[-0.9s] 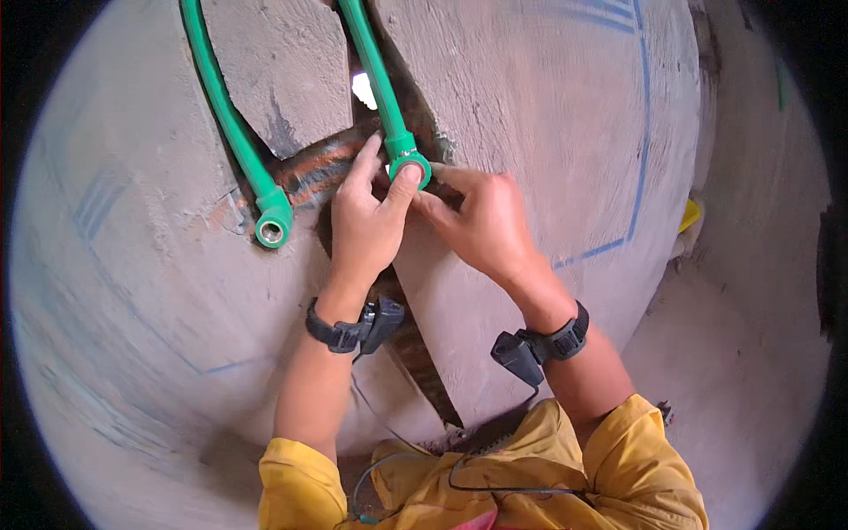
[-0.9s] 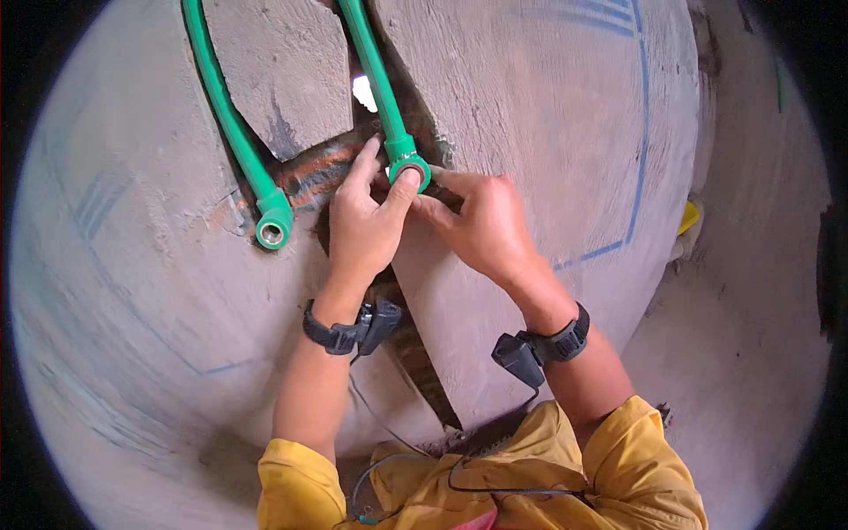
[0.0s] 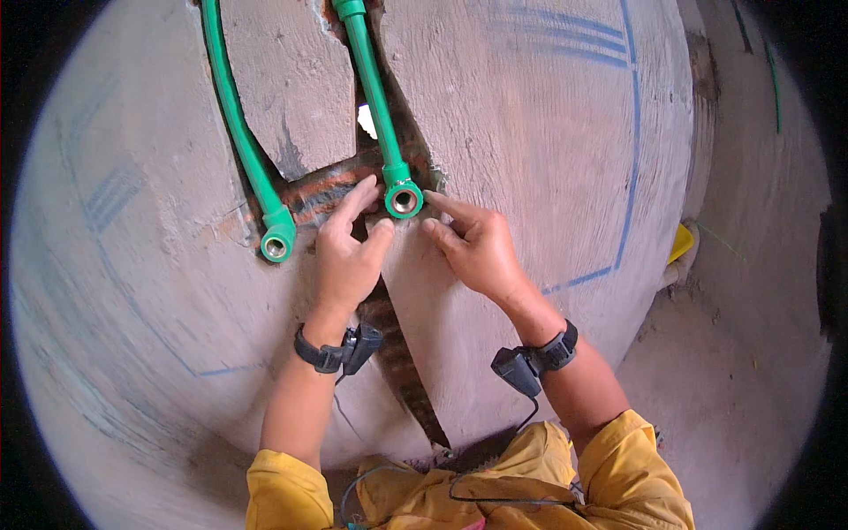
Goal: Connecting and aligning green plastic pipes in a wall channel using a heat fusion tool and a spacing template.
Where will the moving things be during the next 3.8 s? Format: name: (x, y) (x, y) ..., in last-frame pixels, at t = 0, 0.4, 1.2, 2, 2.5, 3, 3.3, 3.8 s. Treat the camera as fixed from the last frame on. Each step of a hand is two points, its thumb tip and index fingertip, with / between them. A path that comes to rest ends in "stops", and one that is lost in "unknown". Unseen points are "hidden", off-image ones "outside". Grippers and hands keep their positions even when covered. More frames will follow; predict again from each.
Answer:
white plastic spacing template: hidden hidden (463, 464) (453, 415) (331, 234) (328, 237) (327, 237) (320, 239)
left hand: (387, 219)/(372, 181) (403, 200)/(382, 178) (334, 245)/(337, 227) (386, 345)/(370, 297) (262, 282)/(257, 257) (268, 279)/(253, 256) (261, 276)/(257, 251) (265, 279)/(263, 246)
right hand: (427, 227)/(428, 198) (434, 228)/(431, 196) (520, 422)/(522, 421) (500, 418)/(495, 396) (459, 220)/(439, 191) (448, 215)/(425, 186) stops

